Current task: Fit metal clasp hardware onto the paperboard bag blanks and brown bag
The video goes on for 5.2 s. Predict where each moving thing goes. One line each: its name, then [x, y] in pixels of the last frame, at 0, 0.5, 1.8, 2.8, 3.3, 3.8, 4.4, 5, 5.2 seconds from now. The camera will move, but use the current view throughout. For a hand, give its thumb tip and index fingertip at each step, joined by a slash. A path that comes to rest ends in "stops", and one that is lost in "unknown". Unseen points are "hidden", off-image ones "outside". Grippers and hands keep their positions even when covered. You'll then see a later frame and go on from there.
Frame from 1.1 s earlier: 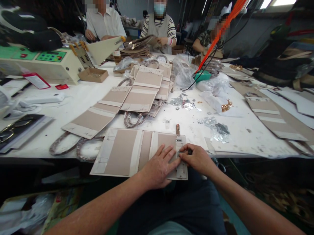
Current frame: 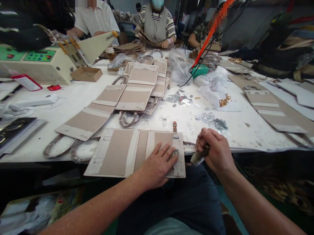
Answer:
brown bag blank with handles and gold clasp: [138, 153] [138, 153] [138, 153] [146, 208] outside outside [177, 163] [173, 157] [174, 157]
tape-wrapped hand tool: [199, 155] [191, 146] [179, 146] hidden hidden hidden hidden [193, 146] [191, 149]
left hand: [168, 178]/[178, 157] [169, 178]/[178, 158] [169, 178]/[177, 157] [101, 226]/[137, 195] outside unknown
right hand: [200, 131]/[199, 140] [208, 126]/[206, 139] [182, 133]/[186, 149] outside/[196, 218] unknown

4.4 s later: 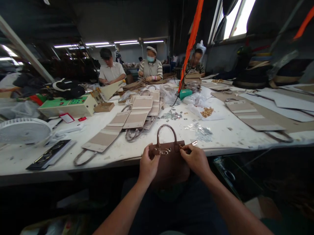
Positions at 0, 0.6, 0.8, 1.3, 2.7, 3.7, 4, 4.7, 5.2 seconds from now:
brown bag blank with handles and gold clasp: [169, 163] [169, 161] [169, 161] [167, 161] [169, 158] [163, 157] [161, 157] [158, 159] [155, 157]
tape-wrapped hand tool: hidden [170, 141] [174, 147] [168, 156] [165, 153] [182, 149] [189, 140] [181, 158] [160, 158]
left hand: [159, 152]/[153, 143] [160, 145]/[154, 147] [159, 145]/[154, 147] [159, 145]/[155, 146] [158, 145]/[156, 146] [154, 133]/[154, 144] unknown
right hand: [182, 150]/[181, 152] [178, 131]/[175, 133] [180, 143]/[177, 144] [169, 159]/[168, 152] [166, 158]/[166, 148] [182, 145]/[182, 143] [197, 141]/[187, 132] [172, 155]/[171, 156] [154, 158]/[154, 156]

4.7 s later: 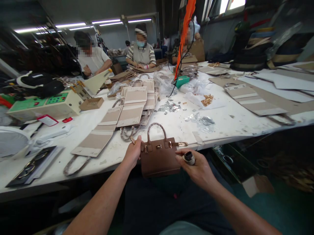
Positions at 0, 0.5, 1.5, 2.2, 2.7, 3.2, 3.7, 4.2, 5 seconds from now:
brown bag blank with handles and gold clasp: [160, 157] [157, 155] [165, 151] [187, 177] [184, 147] [187, 157] [190, 153] [194, 152] [193, 152]
tape-wrapped hand tool: [189, 158] [163, 159] [167, 179] [204, 146] [203, 108] [176, 134] [169, 131] [177, 128] [167, 138]
small silver backing washer: hidden hidden hidden hidden [154, 131] [168, 158] [167, 154] [167, 151] [167, 154]
left hand: [142, 135]/[144, 145] [142, 136]/[145, 146] [148, 146]/[153, 156] [186, 158]/[176, 133] [148, 139]/[145, 125] [168, 161]/[172, 164] [166, 155]/[170, 156] [168, 153]/[169, 153] [168, 153]/[169, 153]
right hand: [178, 156]/[177, 157] [157, 159]/[156, 157] [165, 176]/[160, 151] [190, 156]/[184, 143] [196, 132]/[179, 125] [181, 143]/[177, 147] [171, 138]/[169, 140] [167, 124]/[171, 128] [158, 134]/[165, 143]

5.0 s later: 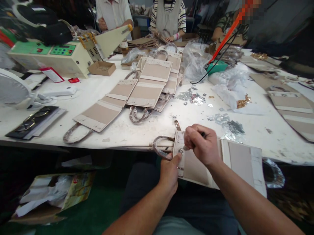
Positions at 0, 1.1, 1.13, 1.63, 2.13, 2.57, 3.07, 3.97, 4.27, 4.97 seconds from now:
brown bag blank with handles and gold clasp: [218, 163] [220, 167] [221, 167] [222, 168] [218, 162] [216, 164] [213, 162] [208, 162] [209, 164] [207, 169]
tape-wrapped hand tool: [195, 140] [192, 141] [191, 141] [187, 142] [186, 136] [187, 143] [184, 142] [224, 132] [225, 132] [185, 130]
small silver backing plate: hidden hidden hidden hidden hidden hidden hidden hidden [215, 118] [178, 135]
left hand: [183, 153]/[182, 151] [183, 157]/[182, 155] [183, 158]/[182, 155] [182, 157]/[180, 155] [168, 152]/[162, 138] [178, 149]/[180, 135] [176, 147]/[180, 135] [175, 150]/[178, 134] [177, 152]/[178, 135] [177, 153]/[178, 136]
right hand: [184, 130]/[189, 144] [186, 141]/[186, 142] [186, 141]/[185, 142] [187, 141]/[187, 143] [186, 138]/[186, 139] [186, 143]/[183, 140] [184, 144]/[181, 141] [217, 122]/[216, 121] [218, 122]/[217, 123] [182, 137]/[180, 137]

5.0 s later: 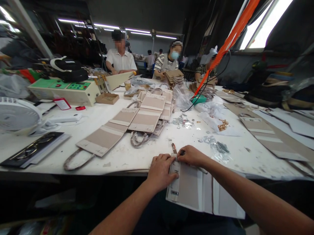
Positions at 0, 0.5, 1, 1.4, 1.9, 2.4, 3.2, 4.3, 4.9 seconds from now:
tape-wrapped hand tool: [182, 153] [182, 154] [185, 155] [185, 154] [188, 157] [187, 158] [194, 149] [181, 149] [179, 146]
left hand: [178, 175]/[176, 159] [174, 166]/[174, 155] [177, 164]/[177, 157] [180, 161]/[177, 158] [179, 160]/[176, 157] [181, 160]/[176, 157] [177, 158]/[176, 156] stops
right hand: [180, 159]/[178, 160] [179, 160]/[180, 161] [181, 162]/[181, 163] [181, 160]/[181, 161] [185, 164]/[182, 162] [183, 161]/[182, 160] [195, 140]/[194, 142] [179, 136]/[185, 146] [177, 137]/[183, 147]

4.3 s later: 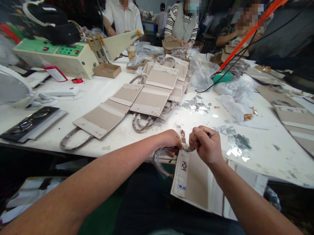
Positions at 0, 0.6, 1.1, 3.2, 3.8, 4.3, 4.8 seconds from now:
brown bag blank with handles and gold clasp: [216, 186] [216, 185] [211, 179] outside stops
beige-lined bag blank with handles: [156, 89] [156, 89] [156, 89] [173, 69] [155, 158] [162, 171] [154, 176]
tape-wrapped hand tool: [194, 144] [193, 142] [205, 144] hidden hidden hidden hidden
left hand: [184, 149]/[182, 147] [185, 148]/[182, 147] [189, 148]/[183, 147] [158, 84]/[161, 79] [146, 185]/[166, 176] [206, 143]/[191, 148] [202, 151]/[199, 139]
right hand: [194, 127]/[200, 142] [192, 129]/[198, 144] [200, 132]/[203, 147] [224, 146]/[212, 141] [205, 168]/[197, 163] [209, 193]/[195, 182] [201, 198]/[187, 196]

